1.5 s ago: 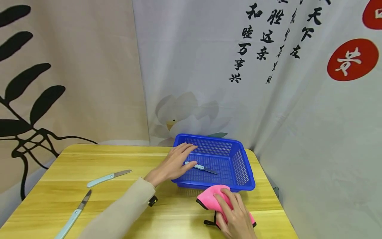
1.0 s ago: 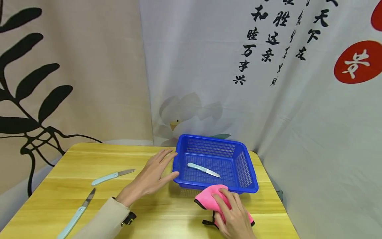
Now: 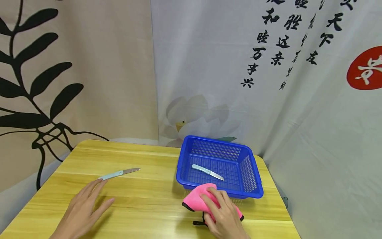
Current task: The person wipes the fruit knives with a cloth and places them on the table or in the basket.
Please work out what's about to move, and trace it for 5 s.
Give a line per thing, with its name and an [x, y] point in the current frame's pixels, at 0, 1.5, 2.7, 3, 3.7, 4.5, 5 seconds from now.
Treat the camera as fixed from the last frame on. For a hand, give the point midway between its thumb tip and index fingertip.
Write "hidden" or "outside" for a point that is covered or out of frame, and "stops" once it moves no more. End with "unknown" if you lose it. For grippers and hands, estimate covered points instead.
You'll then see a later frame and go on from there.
pink cloth with black trim: [208, 200] [204, 199] [198, 186] [199, 186] [208, 183] [213, 181] [199, 188]
right hand: [201, 202] [196, 202] [189, 188] [188, 186] [198, 183] [203, 181] [189, 188]

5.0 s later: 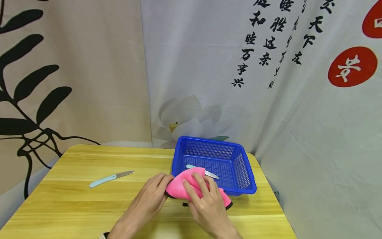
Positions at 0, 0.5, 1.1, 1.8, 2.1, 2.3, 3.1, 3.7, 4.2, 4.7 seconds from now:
pink cloth with black trim: [195, 187] [197, 185] [203, 180] [208, 178] [196, 183] [193, 185] [201, 181] [211, 177] [193, 187] [197, 186]
left hand: [167, 182] [167, 182] [163, 184] [158, 183] [162, 183] [163, 183] [163, 184] [156, 187] [160, 188] [163, 187]
right hand: [185, 187] [186, 185] [193, 180] [198, 179] [186, 186] [182, 187] [191, 183] [200, 177] [183, 189] [185, 187]

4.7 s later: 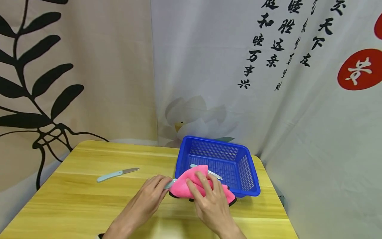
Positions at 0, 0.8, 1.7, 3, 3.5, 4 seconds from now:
pink cloth with black trim: [199, 185] [218, 179] [207, 181] [202, 183] [203, 183] [212, 177]
fruit knife with light blue handle: [171, 184] [167, 183] [174, 183] [177, 182] [176, 194] [182, 186]
left hand: [167, 184] [163, 185] [170, 183] [175, 181] [178, 187] [178, 187]
right hand: [188, 185] [207, 178] [197, 182] [193, 185] [193, 183] [202, 176]

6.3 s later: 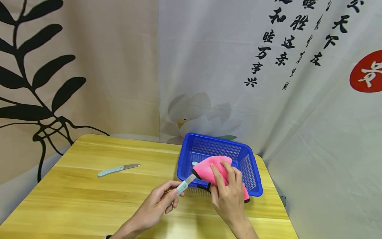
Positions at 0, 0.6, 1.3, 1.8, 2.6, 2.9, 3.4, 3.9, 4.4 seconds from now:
pink cloth with black trim: [220, 175] [208, 183] [204, 184] [214, 179] [208, 186] [206, 188] [217, 185] [236, 184] [253, 197]
fruit knife with light blue handle: [183, 187] [176, 188] [175, 192] [182, 186] [182, 192] [185, 194] [197, 188] [205, 188] [217, 172]
left hand: [179, 189] [178, 186] [179, 188] [180, 188] [183, 186] [185, 188] [187, 190] [190, 190] [198, 172]
right hand: [210, 173] [199, 184] [194, 185] [205, 178] [200, 187] [197, 189] [208, 184] [225, 182] [243, 192]

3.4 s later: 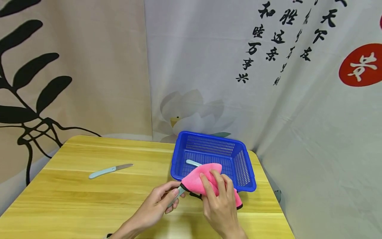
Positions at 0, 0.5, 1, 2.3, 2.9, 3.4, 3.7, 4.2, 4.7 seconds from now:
pink cloth with black trim: [209, 183] [228, 181] [246, 194] [240, 198] [223, 193] [211, 190] [205, 189] [204, 189] [203, 187]
fruit knife with light blue handle: [180, 191] [189, 190] [203, 172] [197, 178] stops
fruit knife with light blue handle: [111, 169] [111, 169] [111, 169] [111, 169] [111, 169] [111, 169] [111, 170] [111, 170] [119, 169]
left hand: [180, 189] [182, 189] [190, 171] [185, 155] [135, 154] [111, 164] [108, 168] [107, 171] [115, 170]
right hand: [200, 182] [218, 179] [236, 189] [230, 197] [215, 194] [203, 192] [198, 192] [196, 192] [195, 189]

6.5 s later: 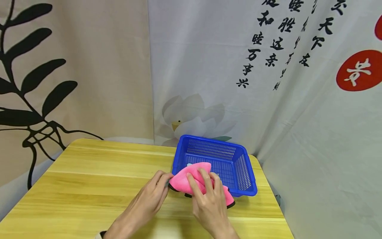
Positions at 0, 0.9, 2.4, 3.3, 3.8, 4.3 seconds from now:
pink cloth with black trim: [200, 182] [219, 176] [206, 181] [195, 186] [197, 185] [204, 182]
right hand: [189, 182] [208, 174] [196, 180] [184, 186] [186, 185] [194, 181]

